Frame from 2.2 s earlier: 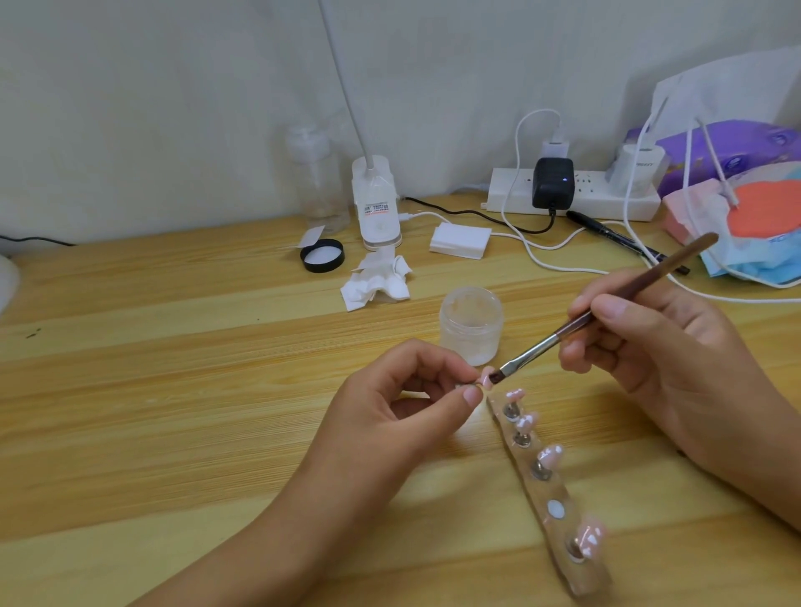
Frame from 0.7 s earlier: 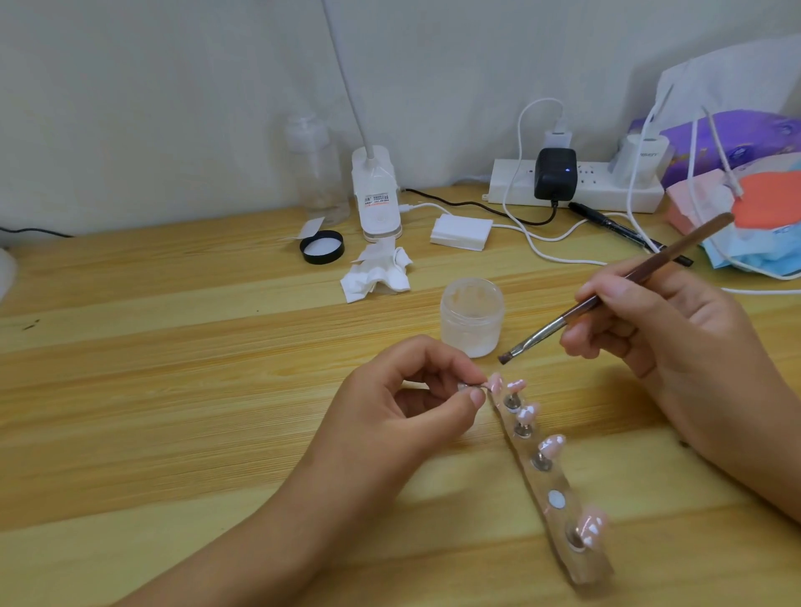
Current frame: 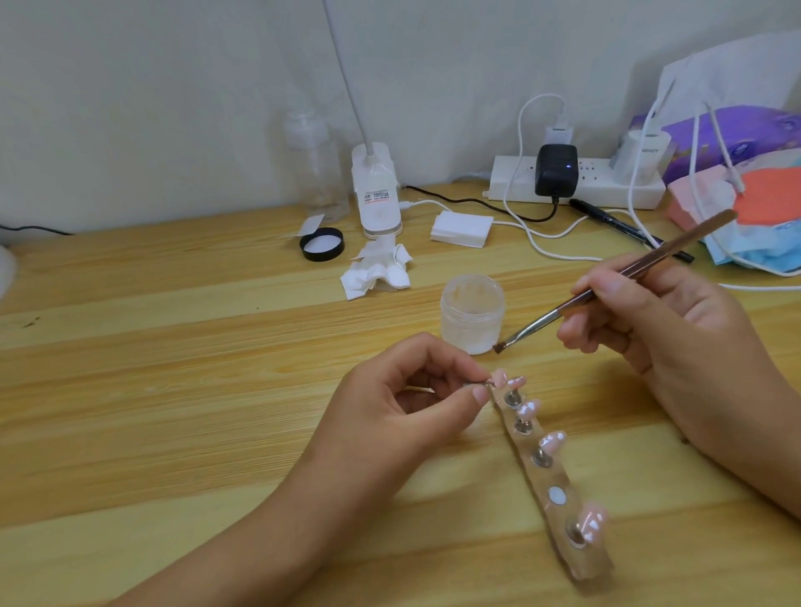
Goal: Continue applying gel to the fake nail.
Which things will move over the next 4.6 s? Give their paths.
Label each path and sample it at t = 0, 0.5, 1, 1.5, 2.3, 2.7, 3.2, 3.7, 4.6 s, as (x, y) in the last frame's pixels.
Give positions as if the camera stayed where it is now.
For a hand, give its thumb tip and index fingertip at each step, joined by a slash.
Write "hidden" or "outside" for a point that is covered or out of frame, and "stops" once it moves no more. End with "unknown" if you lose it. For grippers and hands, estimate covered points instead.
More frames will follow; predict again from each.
brown-handled nail brush: (615, 282) (616, 284) (623, 285) (641, 286) (630, 270) (630, 269) (648, 262) (648, 263) (655, 279)
pink fake nail on metal stand: (496, 379) (494, 372) (486, 368) (485, 366) (579, 485) (556, 491) stops
large pink fake nail on metal stand: (587, 524) (587, 524) (587, 524) (587, 524) (587, 524) (587, 524) (580, 533) (604, 565) (430, 304)
left hand: (495, 397)/(494, 390) (494, 396)/(492, 393) (492, 395)/(484, 389) (491, 390)/(484, 384) (587, 482)/(552, 491) (567, 516)/(565, 514) (566, 508)/(538, 516) (564, 507)/(591, 513) (442, 329)/(453, 323)
right hand: (592, 273)/(586, 286) (611, 279)/(589, 284) (611, 279)/(595, 291) (603, 288)/(589, 289) (621, 265)/(598, 271) (621, 264)/(597, 272) (616, 270)/(594, 258) (609, 271)/(590, 263) (616, 286)/(600, 265)

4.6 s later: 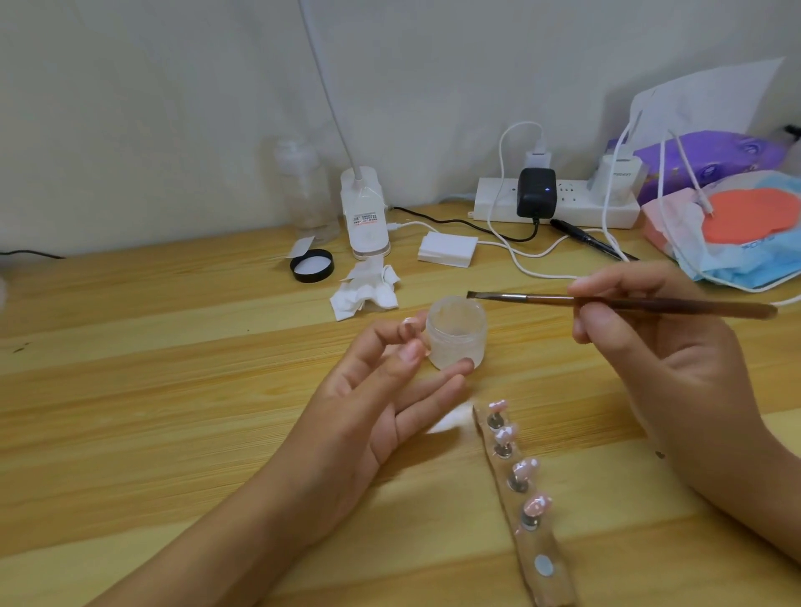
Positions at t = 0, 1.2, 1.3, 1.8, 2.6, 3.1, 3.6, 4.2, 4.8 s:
brown-handled nail brush: (622, 303) (600, 305) (606, 304) (620, 298) (606, 293) (627, 297) (592, 320) (595, 315) (591, 333)
large pink fake nail on metal stand: (412, 329) (452, 377) (446, 372) (427, 360) (452, 373) (457, 375) (459, 382) (448, 379) (449, 376)
left hand: (425, 352)/(435, 346) (458, 408)/(457, 399) (453, 402)/(451, 392) (436, 387)/(435, 381) (454, 400)/(460, 386) (461, 398)/(466, 383) (459, 403)/(463, 393) (459, 396)/(468, 388) (459, 403)/(461, 391)
right hand: (587, 310)/(572, 289) (593, 304)/(550, 316) (601, 300)/(562, 310) (627, 286)/(591, 301) (589, 298)/(563, 289) (605, 306)/(584, 309) (588, 318)/(567, 328) (591, 309)/(573, 322) (588, 327)/(570, 346)

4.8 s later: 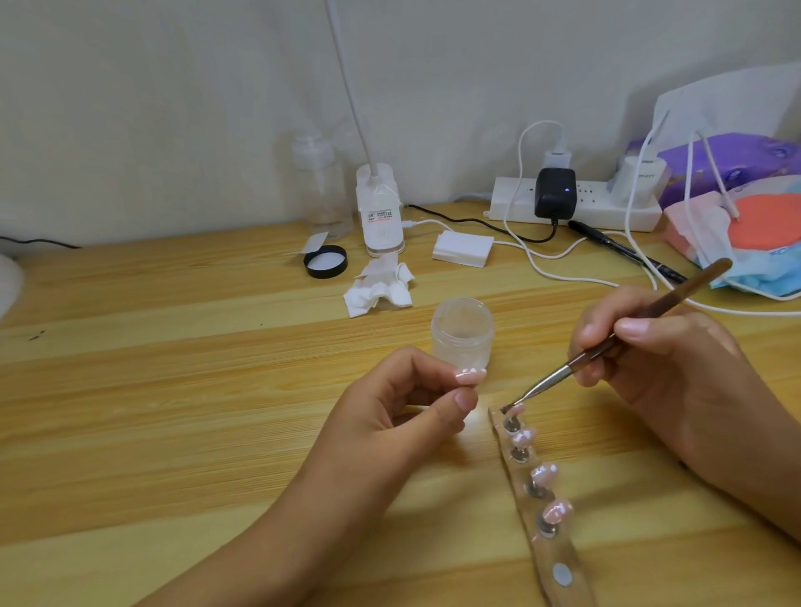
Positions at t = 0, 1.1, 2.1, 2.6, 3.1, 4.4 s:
brown-handled nail brush: (617, 337) (607, 311) (612, 322) (607, 322) (613, 314) (614, 324)
large pink fake nail on metal stand: (469, 377) (481, 383) (486, 402) (487, 400) (491, 389) (478, 384)
left hand: (479, 404)/(480, 393) (475, 404)/(481, 392) (485, 417)/(488, 414) (484, 415)/(488, 413) (481, 404)/(493, 400) (479, 407)/(482, 400)
right hand: (612, 331)/(595, 350) (609, 312)/(586, 309) (610, 317)/(598, 323) (610, 316)/(598, 325) (620, 314)/(591, 311) (606, 331)/(591, 332)

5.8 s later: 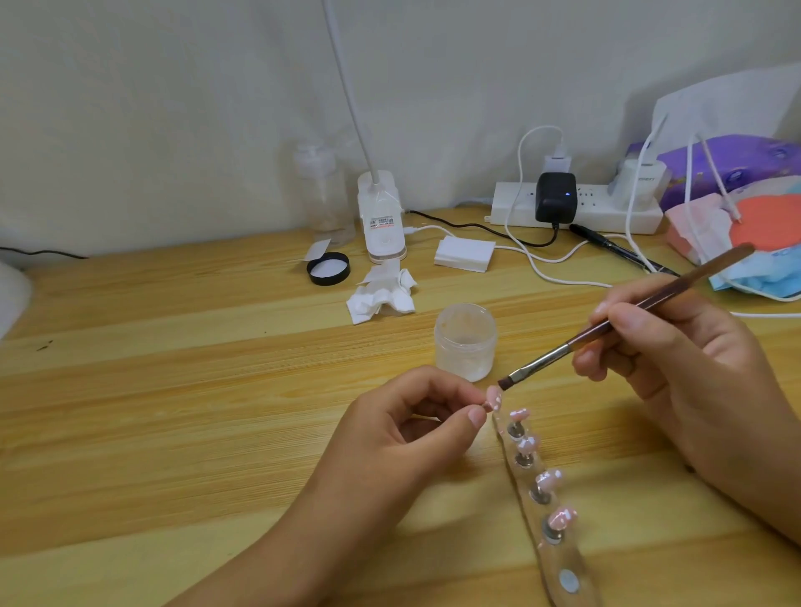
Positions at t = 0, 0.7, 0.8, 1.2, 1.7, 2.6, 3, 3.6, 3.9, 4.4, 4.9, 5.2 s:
brown-handled nail brush: (626, 315) (620, 312) (627, 314) (621, 331) (612, 333) (619, 335) (627, 332) (643, 307) (645, 299) (640, 295) (635, 296) (658, 289)
large pink fake nail on metal stand: (492, 399) (491, 397) (490, 397) (491, 401) (492, 405) (486, 394) (481, 387) (596, 597) (577, 575) stops
small pink fake nail on metal stand: (518, 421) (518, 421) (518, 421) (518, 421) (518, 421) (518, 421) (518, 421) (518, 421) (518, 421) (518, 419) (503, 392) (441, 351)
left hand: (488, 417)/(499, 410) (487, 419)/(495, 413) (487, 417)/(498, 411) (486, 417)/(497, 414) (486, 421)/(493, 420) (487, 418)/(490, 416) (483, 412)/(485, 408) (612, 578)/(571, 576) (525, 527)/(512, 510) (537, 427)/(521, 409) (539, 407)/(521, 395) (473, 391)/(466, 370)
right hand: (641, 311)/(604, 310) (603, 316)/(589, 318) (611, 322)/(600, 318) (615, 335)/(604, 342) (605, 330)/(590, 344) (614, 339)/(589, 342) (613, 337)/(589, 337) (631, 300)/(625, 304) (632, 288)/(631, 295) (641, 295)/(618, 299) (636, 308)/(602, 302) (603, 295)/(595, 292)

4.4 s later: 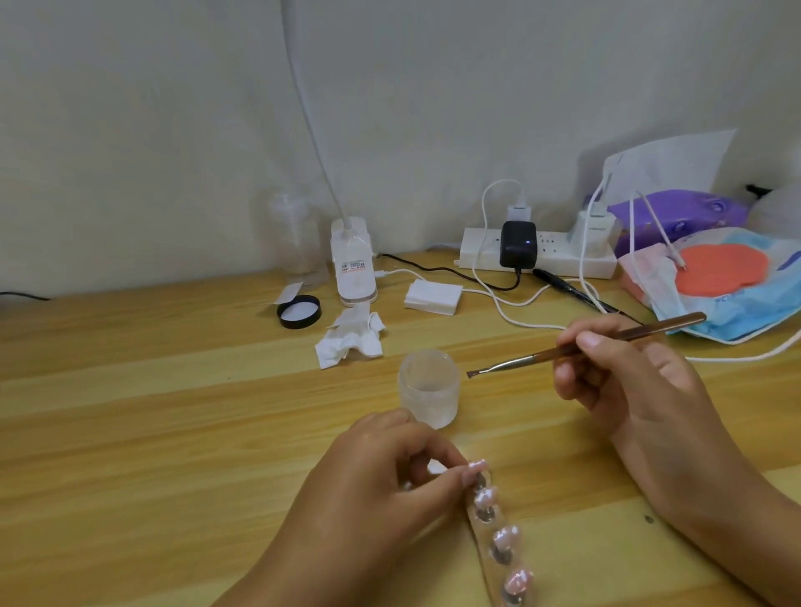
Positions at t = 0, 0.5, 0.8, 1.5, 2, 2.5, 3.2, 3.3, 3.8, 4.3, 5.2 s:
brown-handled nail brush: (586, 345) (582, 346) (601, 340) (590, 369) (559, 382) (598, 358) (592, 345) (585, 351) (561, 380) (553, 389) (569, 387)
small translucent gel jar: (429, 388) (429, 388) (429, 388) (428, 386) (454, 392) (440, 385) (433, 386) stops
small pink fake nail on metal stand: (477, 471) (462, 443) (399, 401) (381, 393) (413, 422) (401, 419) (427, 426) (420, 419) (440, 443) (441, 454) (448, 451)
left hand: (494, 479)/(480, 460) (496, 458)/(479, 446) (429, 443)/(423, 420) (396, 423)/(398, 416) (458, 512)/(411, 470) (413, 462)/(404, 469) (452, 491)/(444, 453) (430, 467)/(437, 434) (443, 472)/(450, 454) (453, 476)/(449, 466) (448, 468)/(450, 459)
right hand: (587, 345)/(565, 349) (584, 358)/(553, 351) (553, 344)/(545, 341) (556, 374)/(520, 354) (512, 393)/(492, 387) (579, 376)/(550, 379) (558, 359)/(548, 351) (573, 360)/(551, 351) (557, 390)/(540, 387) (558, 392)/(533, 394) (563, 394)/(546, 399)

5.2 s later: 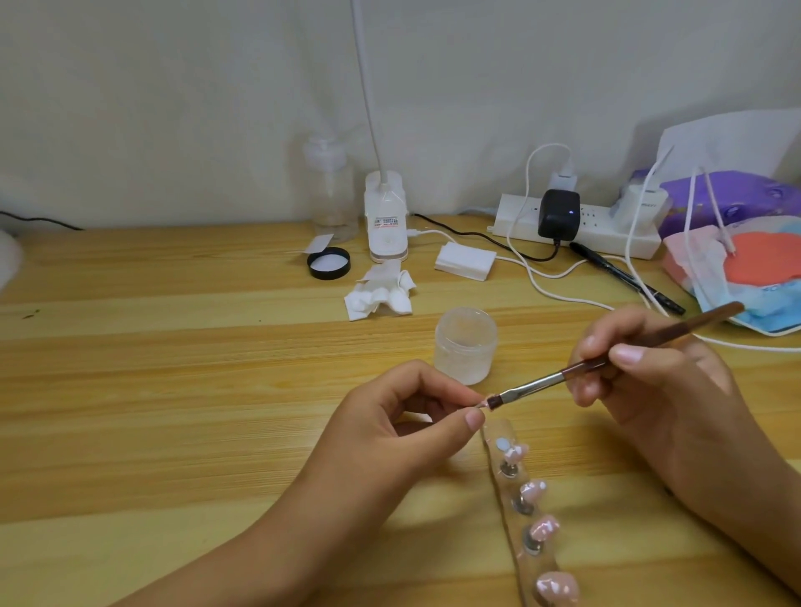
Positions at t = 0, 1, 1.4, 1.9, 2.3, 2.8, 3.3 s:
brown-handled nail brush: (616, 354) (609, 360) (617, 354) (629, 354) (627, 338) (634, 329) (659, 325)
small pink fake nail on metal stand: (486, 404) (485, 418) (487, 417) (488, 403) (490, 403) (506, 424) (507, 428)
left hand: (485, 421)/(487, 412) (485, 435)/(483, 430) (488, 432)/(481, 425) (487, 420)/(484, 417) (488, 420)/(487, 414) (512, 439)/(515, 429) (501, 463)/(512, 454)
right hand: (608, 362)/(590, 364) (597, 355)/(586, 371) (605, 351)/(593, 364) (611, 355)/(599, 363) (608, 340)/(589, 342) (614, 325)/(599, 325) (621, 338)/(618, 326)

